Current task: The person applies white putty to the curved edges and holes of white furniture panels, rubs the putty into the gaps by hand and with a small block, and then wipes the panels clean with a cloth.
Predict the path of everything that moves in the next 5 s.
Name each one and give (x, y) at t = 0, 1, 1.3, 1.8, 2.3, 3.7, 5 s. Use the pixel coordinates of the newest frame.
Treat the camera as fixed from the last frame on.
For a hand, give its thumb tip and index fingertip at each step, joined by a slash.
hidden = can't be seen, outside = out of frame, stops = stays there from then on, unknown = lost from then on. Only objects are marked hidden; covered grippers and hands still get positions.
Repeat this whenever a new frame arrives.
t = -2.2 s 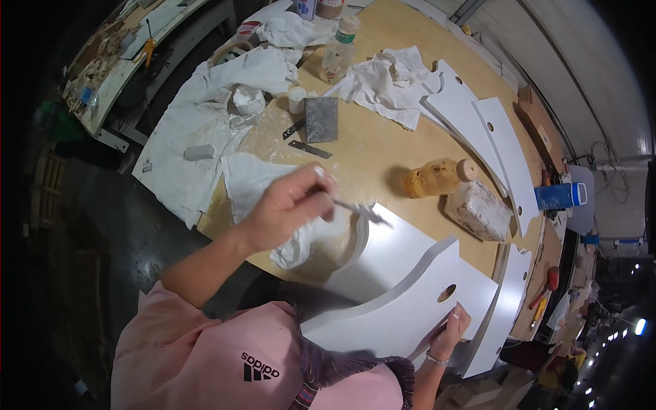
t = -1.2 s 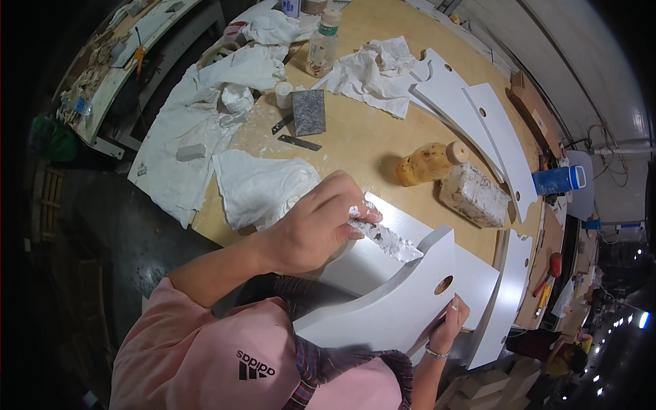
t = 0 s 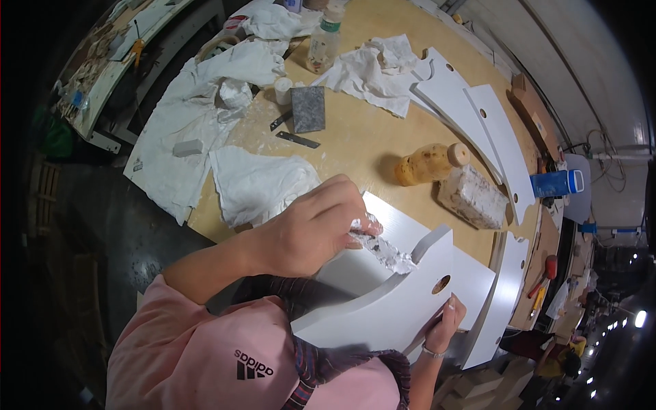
putty-smeared scraper: (384, 251) (345, 283) (295, 157) (231, 89) stops
white curved panel with holes: (387, 307) (399, 308) (397, 302) (394, 297) (382, 297) (401, 300) (425, 312)
white wiping cloth: (261, 184) (261, 184) (261, 184) (261, 184) (350, 185) (295, 208) (330, 213)
left hand: (352, 238)/(370, 227) (327, 259)/(343, 249) (279, 163)/(285, 149) (238, 107)/(236, 93) (371, 214)/(376, 202) (306, 249)/(334, 261) (356, 205)/(370, 201)
right hand: (449, 302)/(442, 296) (449, 301)/(441, 297) (451, 303)/(449, 297) (457, 296)/(450, 313) (456, 295)/(454, 316) (459, 301)/(453, 318) (459, 306)/(450, 305)

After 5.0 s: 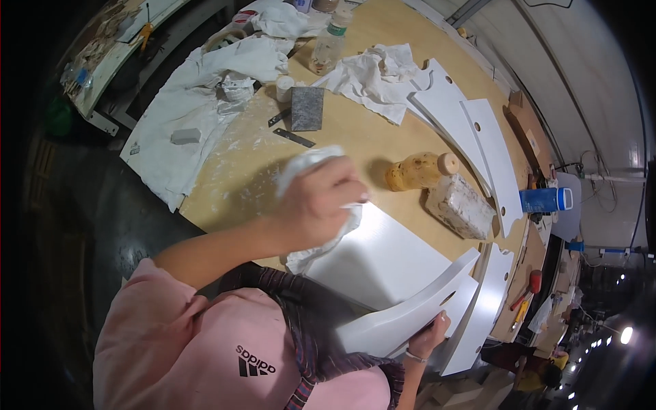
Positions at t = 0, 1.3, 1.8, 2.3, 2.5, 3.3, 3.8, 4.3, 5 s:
white curved panel with holes: (408, 316) (392, 315) (390, 317) stops
white wiping cloth: (323, 210) (278, 205) stops
dark metal blade: (294, 137) (385, 221) (365, 224) (366, 229) (361, 246) (375, 223) (371, 239) (362, 250) (363, 252)
left hand: (348, 205)/(362, 202) (392, 239)/(394, 234) (384, 249)/(378, 244) (379, 252)/(374, 245) (373, 259)/(370, 255) (391, 244)/(393, 234) (386, 255)/(382, 250) (380, 270)/(376, 262) (379, 270)/(372, 261)
right hand: (442, 312)/(432, 310) (430, 301)/(424, 304) (428, 303)/(419, 298) stops

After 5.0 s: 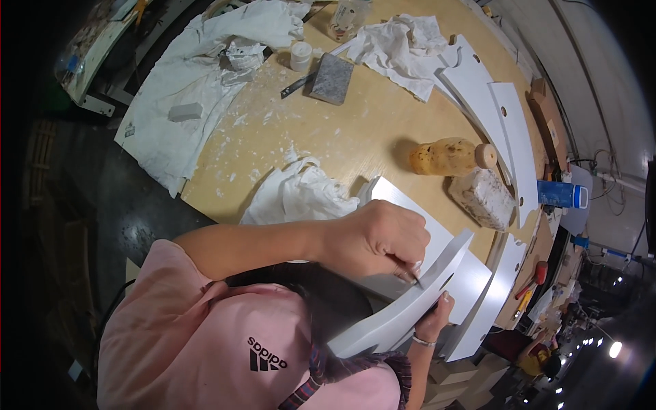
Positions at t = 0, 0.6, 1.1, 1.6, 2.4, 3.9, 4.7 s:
white curved panel with holes: (404, 310) (402, 311) (405, 311) (405, 309) (405, 310) (410, 305) (418, 284)
white wiping cloth: (297, 194) (297, 194) (297, 194) (297, 194) (297, 194) (462, 192) (320, 209)
dark metal blade: (412, 275) (392, 289) (414, 274) (413, 266) (419, 270) (287, 153) (287, 153)
left hand: (410, 273)/(404, 264) (394, 295)/(392, 283) (405, 289)/(402, 277) (407, 284)/(406, 274) (414, 277)/(415, 268) (454, 256)/(462, 257) (329, 165)/(328, 156)
right hand: (444, 295)/(433, 286) (445, 295)/(432, 287) (444, 295)/(433, 286) (444, 294)/(432, 284) (444, 294)/(435, 283) (438, 290)/(429, 292) (469, 271)/(468, 287)

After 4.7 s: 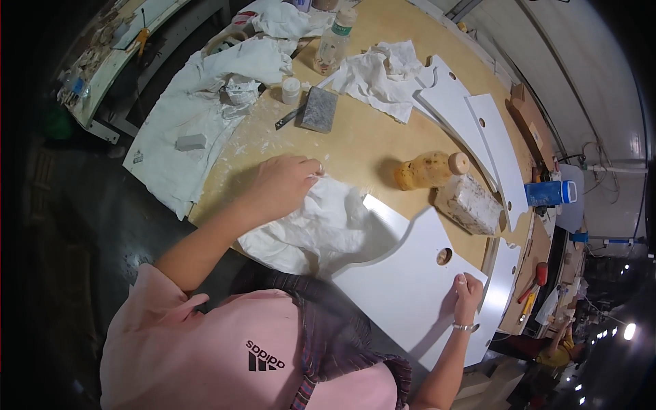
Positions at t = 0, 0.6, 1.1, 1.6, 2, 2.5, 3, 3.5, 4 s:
white curved panel with holes: (412, 292) (400, 277) (397, 275) (397, 275) (397, 275) (397, 275) (397, 275) (397, 275) (401, 279)
white wiping cloth: (313, 225) (305, 221) (332, 195) (333, 203) (329, 201) (324, 202) (314, 215) (305, 223) (294, 227)
bottle of amber liquid: (429, 171) (429, 171) (435, 158) (401, 179) (417, 179) (407, 177) (410, 158) (409, 174) (409, 174)
left hand: (318, 184)/(316, 177) (318, 185)/(316, 186) (339, 163)/(350, 156) (347, 170)/(359, 162) (341, 175)/(353, 160) (336, 177)/(345, 163) (349, 251)/(363, 240) (341, 279)/(345, 250) (325, 291)/(329, 257)
right hand: (459, 274)/(462, 290) (436, 253)/(444, 262) (408, 171)/(431, 152) (405, 200)/(409, 167) (422, 190)/(418, 165) (415, 189)/(412, 168) (390, 179)/(420, 156) (405, 246)/(417, 231) (405, 241)/(411, 240)

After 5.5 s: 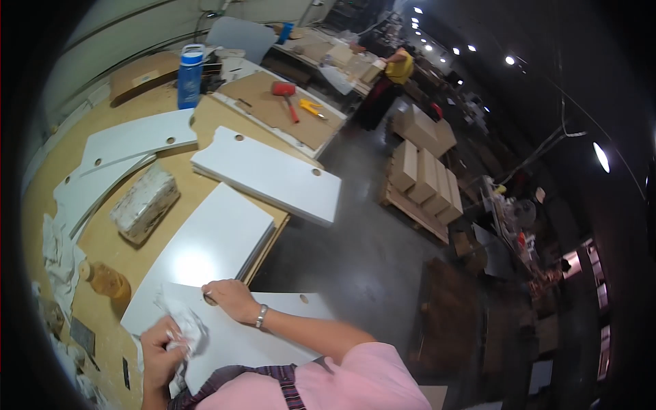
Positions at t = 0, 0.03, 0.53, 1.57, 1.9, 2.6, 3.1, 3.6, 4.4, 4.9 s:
white curved panel with holes: (256, 333) (252, 333) (248, 325) (238, 336) (238, 332) (249, 314) (256, 280) (258, 282) (253, 303) (270, 255)
white wiping cloth: (184, 326) (187, 333) (160, 339) (174, 345) (172, 349) (164, 311) (177, 344) (169, 349) (166, 319) (183, 322)
left hand: (179, 336)/(174, 337) (187, 353)/(182, 352) (172, 306)/(166, 305) (184, 354)/(186, 347) (179, 354)/(181, 349) (152, 285)/(149, 282) (195, 370)/(189, 355) (187, 376)/(181, 364) (163, 273)/(160, 263) (200, 357)/(199, 349)
right hand: (205, 289)/(212, 301) (205, 290)/(213, 301) (209, 286)/(221, 296) (199, 292)/(209, 300) (199, 292)/(207, 300) (221, 283)/(234, 289) (232, 266)/(244, 277) (233, 264)/(232, 273) (221, 269)/(219, 276) (264, 233)/(259, 236)

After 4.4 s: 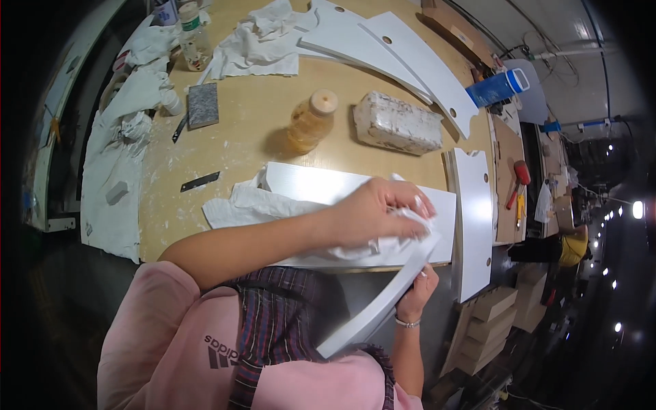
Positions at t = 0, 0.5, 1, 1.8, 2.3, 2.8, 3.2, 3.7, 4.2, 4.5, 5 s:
white curved panel with holes: (387, 297) (440, 291) (459, 308) (337, 270) (358, 276) (418, 268) (437, 265) (477, 232) (474, 223) stops
white wiping cloth: (328, 225) (351, 258) (280, 221) (256, 204) (256, 204) (256, 204) (256, 204) (256, 204) (261, 214) (284, 217) (442, 185)
left hand: (422, 237)/(427, 226) (372, 328)/(381, 324) (293, 229)/(307, 195) (267, 243)/(279, 233) (283, 249)/(291, 230) (365, 235)/(363, 223) (393, 242)/(388, 236) (361, 238)/(362, 239) (265, 219)/(256, 199) (297, 217)/(293, 196) (460, 205)/(461, 201)
right hand: (420, 265)/(405, 260) (470, 289)/(455, 277) (496, 307)/(480, 303) (419, 241)/(421, 263) (434, 281)/(431, 300) (470, 283)/(468, 299) (478, 263)/(479, 278) (510, 222)/(501, 230) (488, 213)/(488, 212) (484, 228)/(491, 222) (481, 233)/(494, 228)

